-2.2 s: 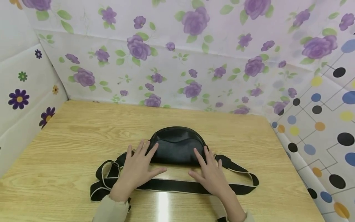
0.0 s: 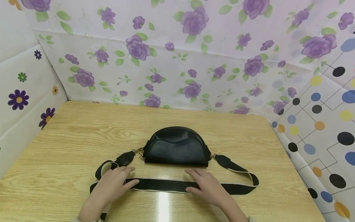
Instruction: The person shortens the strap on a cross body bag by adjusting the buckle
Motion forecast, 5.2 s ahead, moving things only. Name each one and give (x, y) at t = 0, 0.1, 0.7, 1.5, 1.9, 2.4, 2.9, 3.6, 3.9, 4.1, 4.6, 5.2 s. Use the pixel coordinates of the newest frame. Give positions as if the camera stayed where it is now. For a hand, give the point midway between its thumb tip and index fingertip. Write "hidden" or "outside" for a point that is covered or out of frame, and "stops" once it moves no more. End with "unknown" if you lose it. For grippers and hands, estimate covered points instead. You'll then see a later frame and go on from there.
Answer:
black bag strap with metal buckle: (172, 186) (172, 186) (172, 186) (169, 191) (169, 191) (169, 191) (168, 191) (165, 183) (164, 180) (163, 180) (168, 176) (169, 176)
left hand: (137, 173) (136, 174) (130, 184) (122, 189) (125, 190) (130, 189) (141, 189) (151, 180) (155, 178) (158, 178) (161, 172) (163, 172)
right hand: (183, 178) (182, 178) (181, 185) (184, 190) (183, 191) (172, 189) (166, 186) (158, 174) (158, 175) (161, 176) (166, 170) (164, 170)

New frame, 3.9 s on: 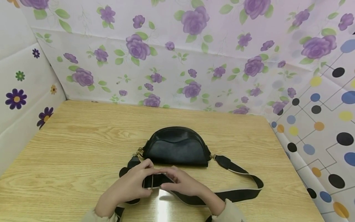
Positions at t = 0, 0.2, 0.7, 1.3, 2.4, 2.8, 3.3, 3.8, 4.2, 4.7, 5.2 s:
black bag strap with metal buckle: (164, 180) (163, 180) (168, 176) (169, 176) (172, 174) (170, 174) (171, 174) (173, 177) (172, 178) (170, 176) (170, 176)
left hand: (155, 179) (158, 178) (161, 172) (163, 173) (163, 167) (162, 167) (163, 168) (166, 171) (166, 172) (161, 170) (161, 172)
right hand: (157, 176) (161, 176) (166, 171) (164, 170) (165, 167) (167, 168) (168, 167) (166, 169) (164, 169) (167, 169) (167, 170)

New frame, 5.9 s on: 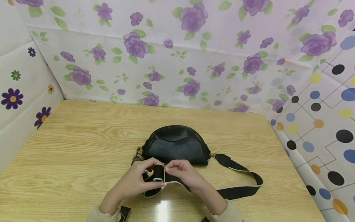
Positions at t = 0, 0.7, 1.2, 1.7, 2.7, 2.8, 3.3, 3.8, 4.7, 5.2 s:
right hand: (164, 170) (167, 169) (166, 169) (164, 169) (169, 170) (169, 170) (168, 169) (166, 169) (166, 170) (171, 169)

